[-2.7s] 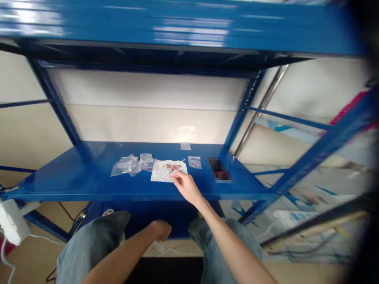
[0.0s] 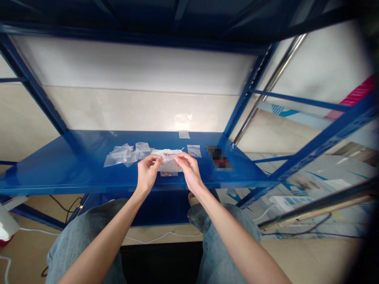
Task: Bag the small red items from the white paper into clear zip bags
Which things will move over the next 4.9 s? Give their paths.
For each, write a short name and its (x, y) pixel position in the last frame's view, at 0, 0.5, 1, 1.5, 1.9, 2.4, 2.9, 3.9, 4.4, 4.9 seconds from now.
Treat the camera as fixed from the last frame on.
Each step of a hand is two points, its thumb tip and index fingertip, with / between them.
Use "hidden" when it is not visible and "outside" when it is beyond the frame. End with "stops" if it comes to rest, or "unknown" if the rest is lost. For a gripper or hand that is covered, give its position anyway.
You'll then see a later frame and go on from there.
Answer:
clear zip bag with red items: (169, 166) (169, 167) (169, 168) (171, 171) (171, 173) (195, 152) (192, 150) (195, 152) stops
clear zip bag: (114, 159) (114, 159) (114, 159) (114, 159) (114, 159) hidden hidden (157, 164) (154, 165) (151, 166)
left hand: (163, 156)/(163, 161) (169, 161)/(169, 163) (169, 162)/(168, 163) (170, 161)/(169, 167) (170, 163)/(166, 167) (123, 152)/(124, 148) (125, 161)/(123, 147) (162, 165)/(168, 156) (162, 167)/(164, 166) (157, 163)/(157, 164)
right hand: (175, 157)/(175, 159) (171, 161)/(171, 162) (169, 161)/(169, 162) (171, 163)/(173, 165) (174, 161)/(175, 161) (197, 140)/(199, 143) (195, 151)/(193, 140) (176, 157)/(173, 158) stops

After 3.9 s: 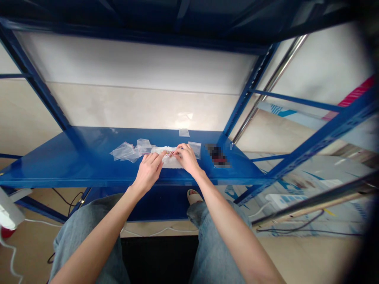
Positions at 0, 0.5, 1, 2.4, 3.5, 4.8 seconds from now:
left hand: (162, 161)/(167, 153) (162, 163)/(164, 162) (157, 159)/(157, 160) (161, 160)/(165, 157) stops
right hand: (176, 154)/(173, 156) (175, 155)/(173, 156) (176, 153)/(173, 154) (169, 155)/(170, 156) (179, 149)/(179, 151) (167, 155)/(168, 156)

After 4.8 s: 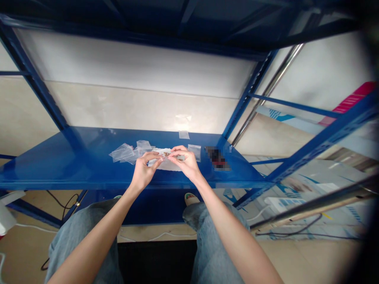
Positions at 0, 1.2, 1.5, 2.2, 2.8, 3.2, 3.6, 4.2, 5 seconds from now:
clear zip bag: (155, 163) (154, 160) (155, 161) (154, 163) (157, 165) (159, 173) (161, 181) (153, 167) (163, 170)
left hand: (164, 159)/(164, 158) (153, 152)/(155, 153) (156, 154)/(156, 155) (163, 158)/(165, 157) (159, 154)/(161, 156) (169, 170)/(169, 160) (170, 181)/(175, 182) (148, 147)/(168, 157) (163, 158)/(174, 172)
right hand: (169, 157)/(169, 158) (168, 159)/(167, 161) (166, 153)/(166, 155) (167, 157)/(166, 157) (167, 158)/(165, 158) (166, 162)/(163, 164) (166, 169)/(165, 179) (178, 154)/(179, 155) (174, 160)/(174, 160)

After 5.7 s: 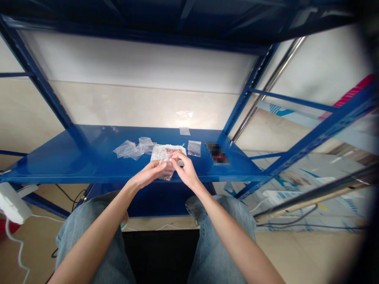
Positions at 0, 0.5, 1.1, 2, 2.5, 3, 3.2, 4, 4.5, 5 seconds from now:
left hand: (167, 164)/(175, 164) (170, 166)/(170, 158) (162, 157)/(162, 164) (168, 161)/(168, 169) (168, 161)/(169, 170) (168, 162)/(167, 166) (168, 163)/(167, 166) (161, 158)/(161, 161) (166, 161)/(165, 166) (168, 162)/(165, 166)
right hand: (171, 159)/(171, 162) (176, 154)/(176, 156) (168, 162)/(169, 168) (169, 162)/(172, 170) (168, 160)/(170, 168) (168, 162)/(169, 165) (167, 162)/(168, 165) (172, 159)/(168, 162) (170, 161)/(171, 167) (170, 159)/(169, 166)

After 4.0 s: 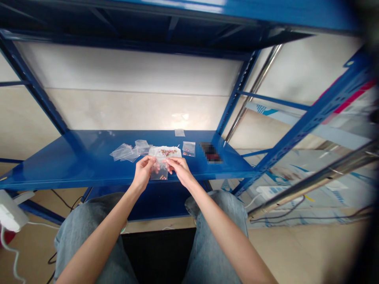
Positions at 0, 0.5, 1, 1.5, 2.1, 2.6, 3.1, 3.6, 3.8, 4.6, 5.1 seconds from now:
clear zip bag: (159, 169) (162, 170) (166, 174) (182, 145) stops
clear zip bag: (142, 145) (142, 145) (142, 145) (142, 145) (142, 144) (161, 152) (164, 163) hidden hidden hidden hidden
left hand: (156, 158)/(156, 162) (161, 161)/(160, 166) (163, 162)/(161, 166) (143, 148)/(144, 149) (144, 152)/(147, 146) (149, 157)/(154, 152) (161, 169)/(168, 153) (157, 165)/(163, 154) (156, 165)/(161, 161) (160, 175)/(167, 172) (145, 159)/(146, 161)
right hand: (167, 159)/(163, 162) (165, 161)/(166, 167) (165, 159)/(164, 166) (187, 139)/(188, 137) (195, 143)/(200, 132) (169, 156)/(167, 153) (164, 160)/(164, 158) (162, 170)/(152, 168) (161, 172)/(150, 169) (156, 181)/(153, 181) (170, 158)/(163, 155)

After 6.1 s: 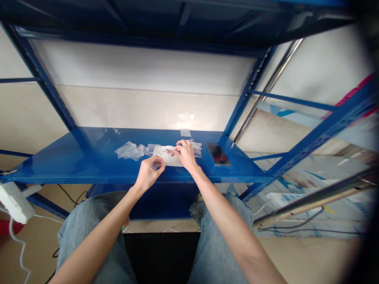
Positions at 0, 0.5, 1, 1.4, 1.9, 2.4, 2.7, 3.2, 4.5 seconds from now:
clear zip bag: (156, 166) (160, 178) (160, 180) (160, 180) (159, 172) (159, 180) (159, 181) (160, 178) (160, 178)
left hand: (167, 164)/(165, 165) (169, 166)/(168, 166) (173, 171)/(173, 170) (173, 171)/(173, 171) (171, 159)/(166, 164) (170, 165)/(168, 168) (170, 169)/(167, 172) (175, 169)/(174, 169) (173, 172)/(172, 169)
right hand: (176, 151)/(174, 153) (174, 152)/(172, 154) (168, 154)/(167, 155) (167, 161)/(166, 160) (169, 154)/(166, 154) (154, 166)/(151, 166) (155, 166)/(156, 170) (164, 160)/(163, 162) (171, 151)/(170, 151)

